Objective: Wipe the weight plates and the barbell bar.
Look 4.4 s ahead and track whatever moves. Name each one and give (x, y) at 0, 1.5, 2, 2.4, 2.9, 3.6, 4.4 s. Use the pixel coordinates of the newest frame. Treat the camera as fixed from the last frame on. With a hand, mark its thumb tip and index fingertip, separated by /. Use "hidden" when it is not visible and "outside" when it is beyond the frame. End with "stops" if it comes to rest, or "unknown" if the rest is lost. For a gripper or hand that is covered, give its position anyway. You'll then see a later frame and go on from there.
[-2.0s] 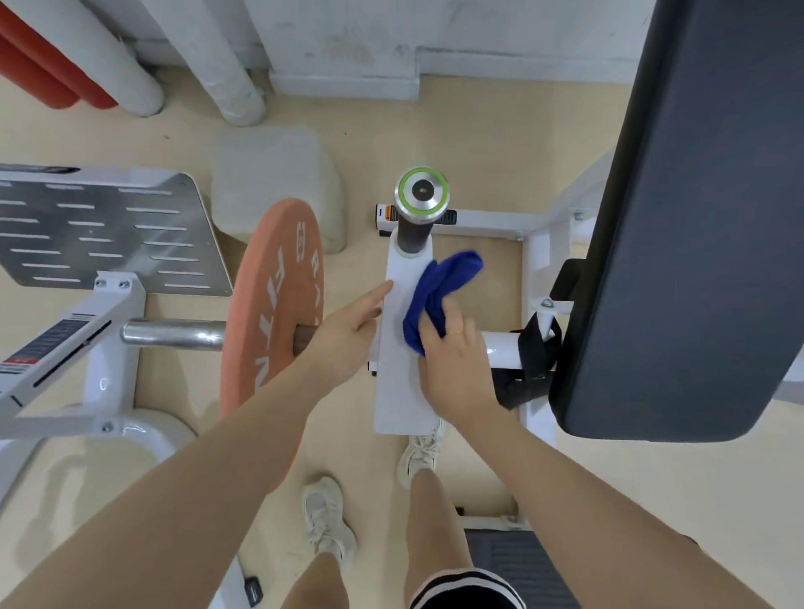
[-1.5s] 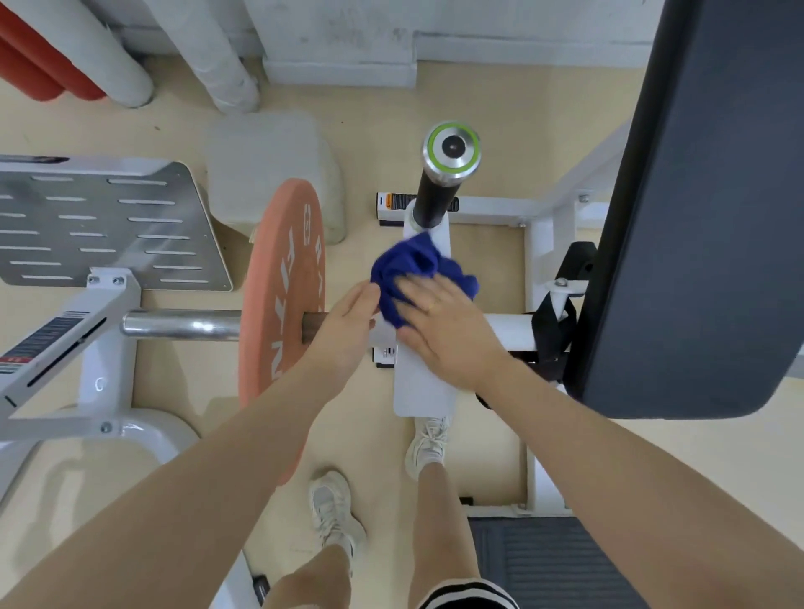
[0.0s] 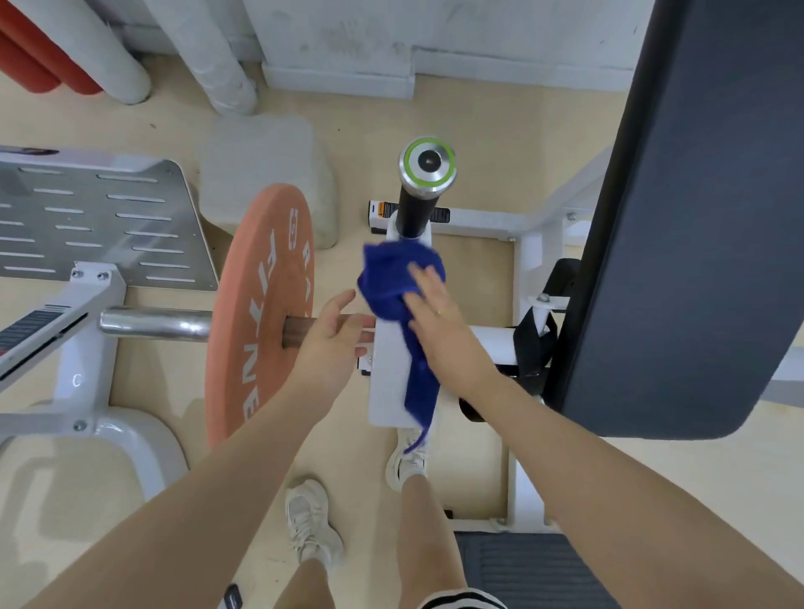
blue cloth: (402, 291) (431, 330) (405, 337) (400, 374) (399, 403) (393, 327) (400, 360)
left hand: (359, 315)/(362, 290) (371, 316)/(373, 296) (385, 316)/(386, 284) (372, 322)/(389, 302) (353, 399)/(381, 350) (320, 333)/(339, 305) (311, 340)/(328, 314)
right hand: (419, 321)/(402, 289) (438, 302)/(457, 276) (404, 300)/(423, 282) (398, 352)/(432, 322) (393, 392)/(430, 354) (359, 355)/(343, 329) (370, 387)/(371, 346)

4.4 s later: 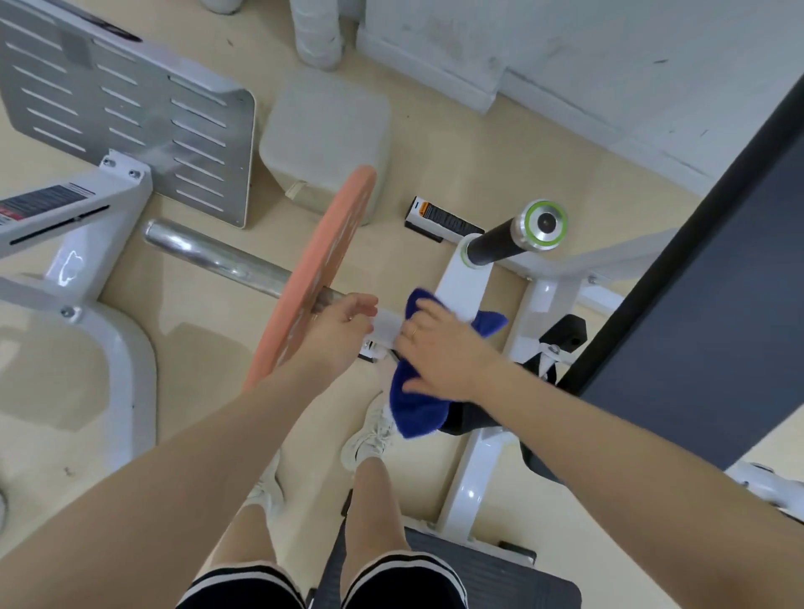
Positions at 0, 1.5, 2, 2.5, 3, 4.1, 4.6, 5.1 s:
blue cloth: (427, 364) (403, 410) (386, 394) (385, 409) (392, 413) (374, 395) (436, 390) (452, 400)
left hand: (356, 321)/(376, 302) (398, 363)/(420, 350) (399, 375)/(422, 360) (399, 392)/(424, 359) (402, 404)/(412, 369) (373, 372)/(387, 355) (412, 401)/(411, 381) (409, 412)/(412, 382)
right hand: (395, 380)/(403, 343) (421, 394)/(450, 363) (396, 388)/(413, 374) (397, 395)/(426, 382) (419, 398)/(416, 383) (389, 387)/(381, 371) (448, 374)/(456, 363) (429, 362)/(438, 335)

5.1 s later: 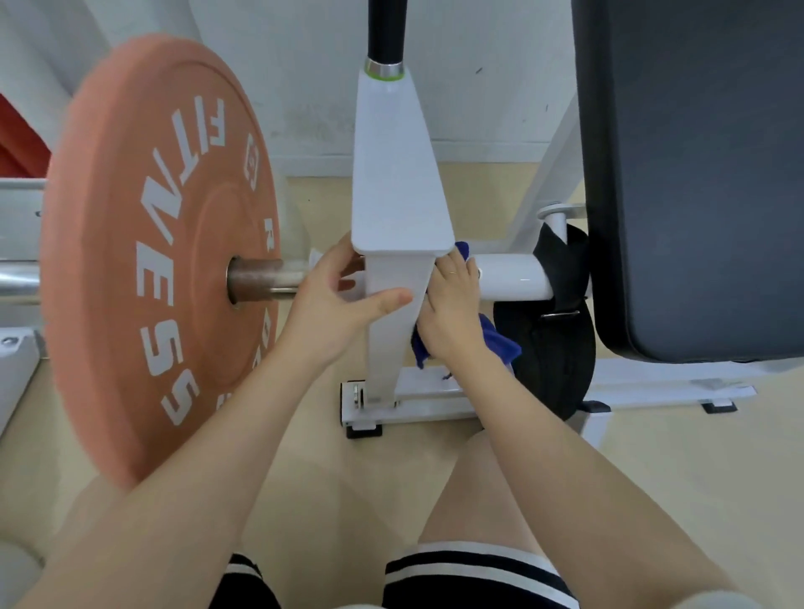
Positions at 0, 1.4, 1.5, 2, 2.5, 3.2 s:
blue cloth: (484, 333) (452, 294) (450, 292) (469, 294) (434, 333) (492, 286)
left hand: (416, 295)/(393, 245) (417, 293)/(390, 235) (415, 292)/(392, 235) (415, 297)/(389, 245) (341, 313)/(335, 245) (309, 315)/(307, 252)
right hand: (420, 283)/(417, 265) (464, 292)/(482, 260) (448, 297)/(470, 256) (484, 271)/(483, 254) (433, 279)/(431, 293) (488, 312)/(511, 255)

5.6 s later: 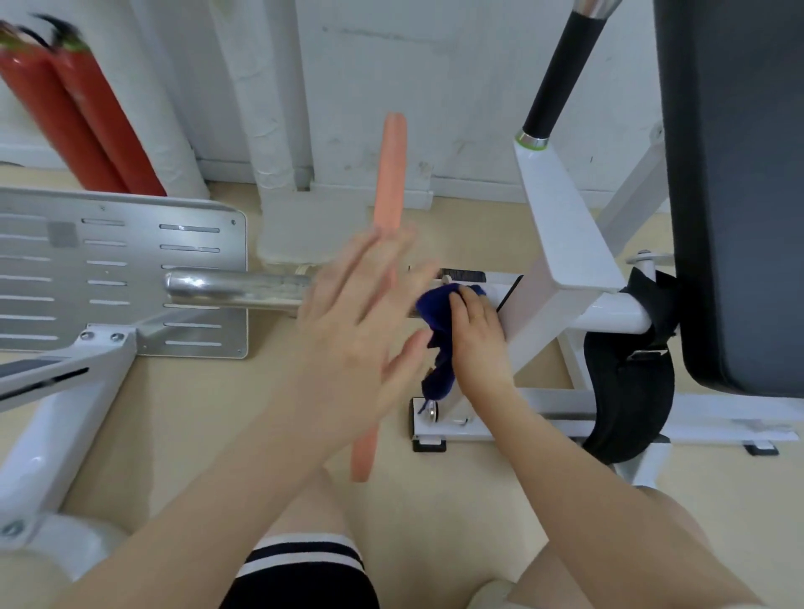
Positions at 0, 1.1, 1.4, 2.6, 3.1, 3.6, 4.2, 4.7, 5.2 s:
blue cloth: (438, 326) (413, 369) (415, 345) (416, 362) (430, 340) (505, 232) (432, 173) (424, 178) (396, 167)
orange weight plate: (379, 296) (379, 296) (379, 296) (379, 296) (379, 296) (379, 296) (383, 248) (385, 258) (375, 256)
left hand: (415, 314)/(424, 253) (414, 357)/(387, 254) (355, 291)/(374, 257) (400, 338)/(374, 233) (391, 309)/(367, 217) (428, 156)/(368, 152) (346, 248)/(318, 309) (361, 338)/(368, 339) (361, 357)/(360, 337)
right hand: (446, 371)/(458, 311) (389, 319)/(395, 274) (405, 300)/(401, 272) (395, 295)/(391, 276) (438, 289)/(421, 257) (504, 182)/(459, 160) (376, 116)/(392, 145) (371, 140)/(389, 143) (352, 137)/(368, 135)

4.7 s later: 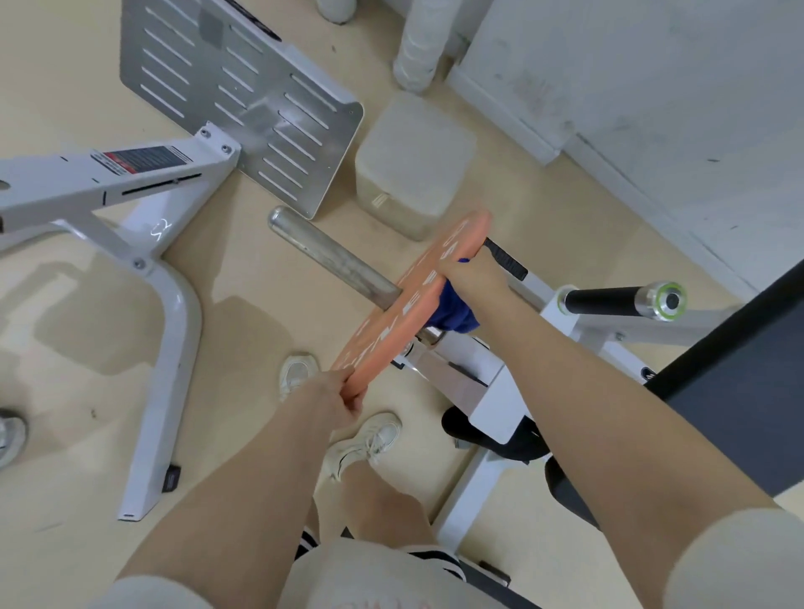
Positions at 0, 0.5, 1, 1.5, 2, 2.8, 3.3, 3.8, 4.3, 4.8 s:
blue cloth: (452, 311) (438, 296) (444, 312) (415, 390) (377, 387) (346, 298) (315, 210) (291, 196) (345, 238) (347, 245)
orange weight plate: (412, 305) (409, 301) (408, 307) (409, 307) (404, 308) (385, 273) (398, 273) stops
left hand: (357, 366)/(357, 376) (348, 380)/(353, 372) (349, 319)/(358, 318) (455, 235)/(505, 264) (445, 247)/(444, 264) (392, 191)/(446, 202) (292, 188)/(315, 181) (272, 208)/(282, 208) (289, 226)/(300, 216) (314, 221)/(329, 216)
right hand: (440, 262)/(456, 259) (431, 247)/(444, 249) (428, 263)/(447, 265) (404, 336)/(419, 343) (376, 341)/(382, 349) (383, 233)/(382, 262) (311, 193)/(331, 193) (272, 204)/(286, 196) (334, 262)/(347, 237) (340, 251)/(352, 238)

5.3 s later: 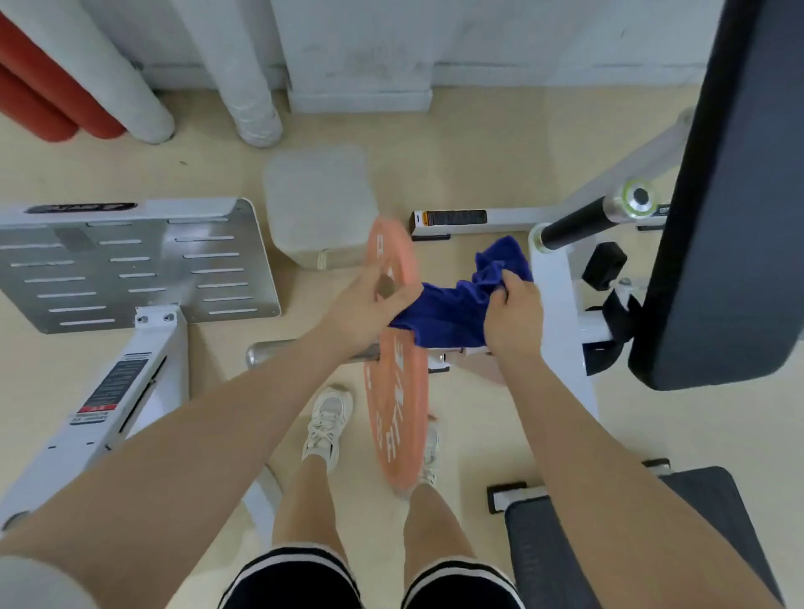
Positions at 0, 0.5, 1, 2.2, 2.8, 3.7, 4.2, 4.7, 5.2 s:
blue cloth: (460, 305) (423, 314) (426, 317) (428, 331) (433, 335) (434, 368) (435, 413) (489, 425) (523, 393)
orange weight plate: (396, 352) (400, 341) (397, 340) (401, 343) (399, 346) (397, 346) (398, 342) (448, 342) (478, 344)
left hand: (419, 284)/(398, 253) (430, 315)/(408, 256) (418, 308)/(387, 254) (425, 349)/(392, 286) (423, 350)/(392, 284) (427, 275)/(400, 266) (416, 292)/(411, 281) (457, 296)/(457, 287) (499, 295)/(486, 287)
right hand: (505, 287)/(492, 282) (404, 352)/(388, 326) (429, 371)/(406, 339) (431, 381)/(409, 355) (419, 360)/(401, 346) (400, 373)/(401, 350) (391, 373)/(405, 374) (450, 371)/(469, 377) (488, 359)/(513, 374)

